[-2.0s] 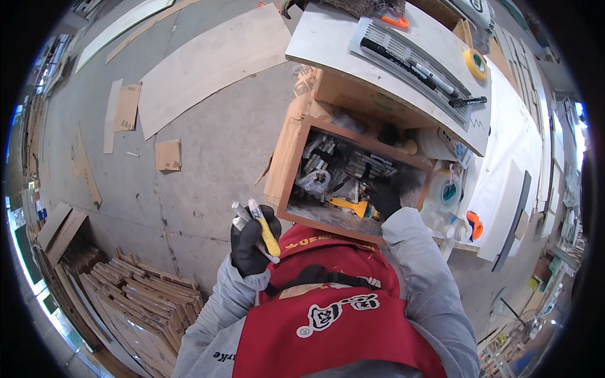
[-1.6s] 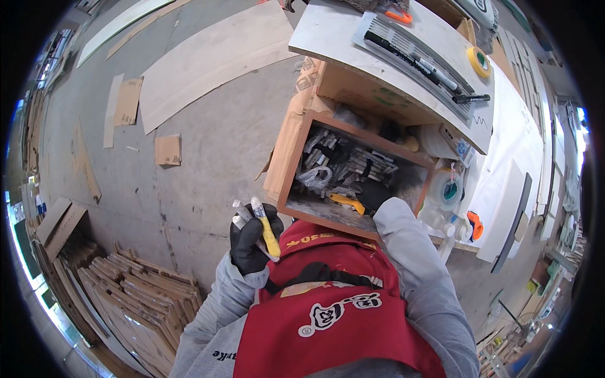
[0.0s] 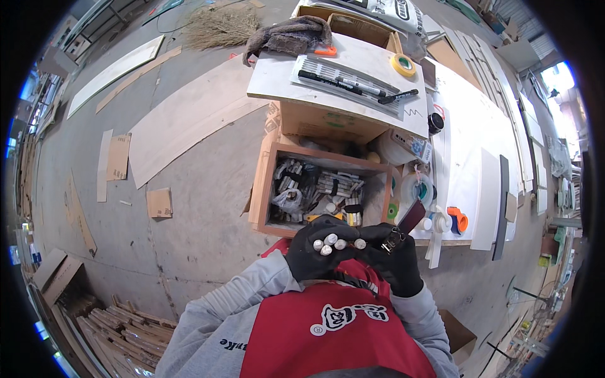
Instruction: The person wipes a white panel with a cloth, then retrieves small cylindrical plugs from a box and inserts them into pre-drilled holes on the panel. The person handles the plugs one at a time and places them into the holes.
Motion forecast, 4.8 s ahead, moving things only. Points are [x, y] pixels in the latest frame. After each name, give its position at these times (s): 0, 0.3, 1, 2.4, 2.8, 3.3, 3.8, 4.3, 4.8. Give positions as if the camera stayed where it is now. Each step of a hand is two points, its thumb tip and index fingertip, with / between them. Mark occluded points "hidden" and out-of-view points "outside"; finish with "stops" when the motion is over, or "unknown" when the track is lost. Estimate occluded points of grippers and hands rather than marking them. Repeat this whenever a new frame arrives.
bunch of wax filler sticks: [329, 244] [331, 238] [403, 288] outside [425, 375] [376, 312] [321, 235] [338, 232] [353, 230]
single off-white wax stick: [360, 244] [360, 239] [398, 335] outside outside [426, 353] [430, 343] [430, 349] [433, 354]
thin metal scraper blade: [403, 228] [402, 224] [422, 324] outside outside [430, 357] [430, 352] [428, 358] [430, 365]
left hand: [355, 253]/[356, 237] [353, 252]/[358, 240] [395, 288]/[396, 281] outside [424, 366]/[424, 361] [373, 287]/[370, 281] [329, 211]/[325, 212] [329, 187]/[326, 183] [392, 255]/[395, 248]
right hand: [358, 252]/[358, 234] [360, 251]/[359, 234] [424, 329]/[429, 320] outside outside [432, 351]/[434, 348] [434, 345]/[435, 338] [431, 351]/[432, 346] [423, 352]/[419, 348]

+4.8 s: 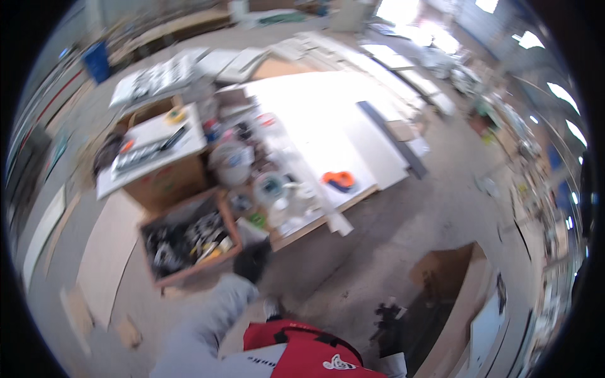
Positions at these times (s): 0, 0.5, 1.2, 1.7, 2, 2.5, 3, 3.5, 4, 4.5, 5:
single off-white wax stick: [404, 301] [399, 305] [432, 332] [432, 335] [432, 333] [441, 335] [452, 343] [461, 324] [445, 266] [463, 299] [463, 309]
thin metal scraper blade: [417, 311] [419, 317] [447, 339] [444, 337] hidden hidden hidden [470, 332] [462, 345] [457, 353] [458, 349]
left hand: [261, 250]/[263, 243] [405, 302]/[409, 298] [430, 339]/[434, 330] [431, 343]/[433, 333] [432, 339]/[432, 333] [441, 339]/[439, 337] [455, 350]/[455, 346] [463, 329]/[461, 326] [448, 274]/[441, 271] [466, 306]/[463, 300] [461, 316]/[466, 306]
right hand: [390, 307]/[386, 307] [413, 318]/[415, 306] [439, 347]/[443, 337] [436, 345]/[445, 337] [436, 344]/[443, 337] [445, 346]/[449, 342] [442, 359]/[444, 356] [466, 338]/[464, 335] [460, 343]/[459, 341] [461, 350]/[459, 348] [463, 344]/[461, 343]

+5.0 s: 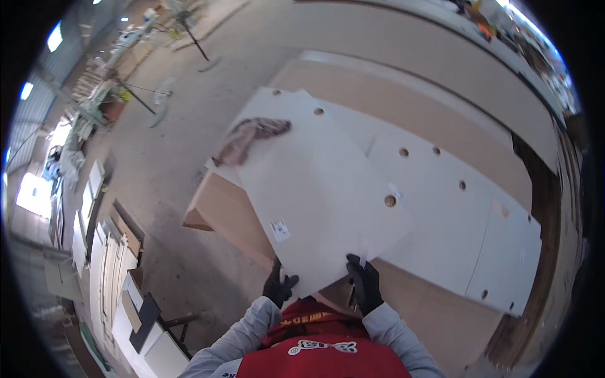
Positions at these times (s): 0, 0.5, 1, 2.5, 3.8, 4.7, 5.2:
single off-white wax stick: [283, 275] [248, 267] [319, 282] [374, 296] [376, 286] stops
thin metal scraper blade: [359, 274] [357, 287] [405, 277] [407, 298] [395, 291] stops
white panel with drilled holes: [314, 189] [320, 199] [330, 200] [348, 208] stops
left hand: [295, 279]/[278, 255] [258, 269]/[251, 250] [333, 282]/[336, 278] [372, 302]/[380, 287] [388, 272]/[389, 281] [388, 272]/[393, 276] [389, 270]/[395, 276]
right hand: [350, 266]/[349, 260] [352, 283]/[348, 276] [398, 265]/[398, 265] [384, 307]/[386, 284] [397, 269]/[388, 272] stops

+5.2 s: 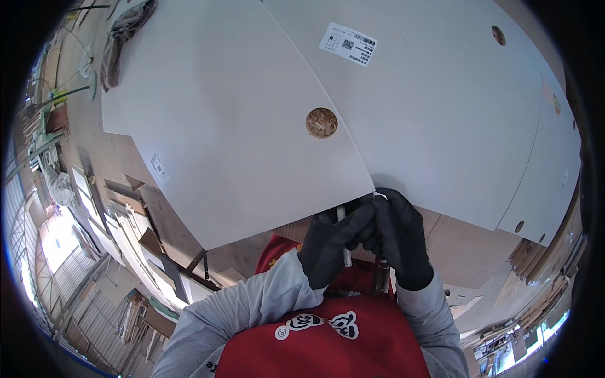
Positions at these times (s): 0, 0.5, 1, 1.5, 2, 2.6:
thin metal scraper blade: [381, 244] [386, 245] [382, 241] [384, 245] [388, 249] [398, 258]
left hand: [364, 207]/[377, 216] [366, 208]/[375, 218] [367, 209]/[373, 219] [369, 208]/[372, 225] [369, 204]/[370, 227] [368, 203]/[369, 230]
right hand: [379, 201]/[366, 199] [381, 196]/[367, 201] [379, 197]/[364, 199] [379, 202]/[368, 200] [382, 197]/[367, 202] [384, 198]/[369, 212]

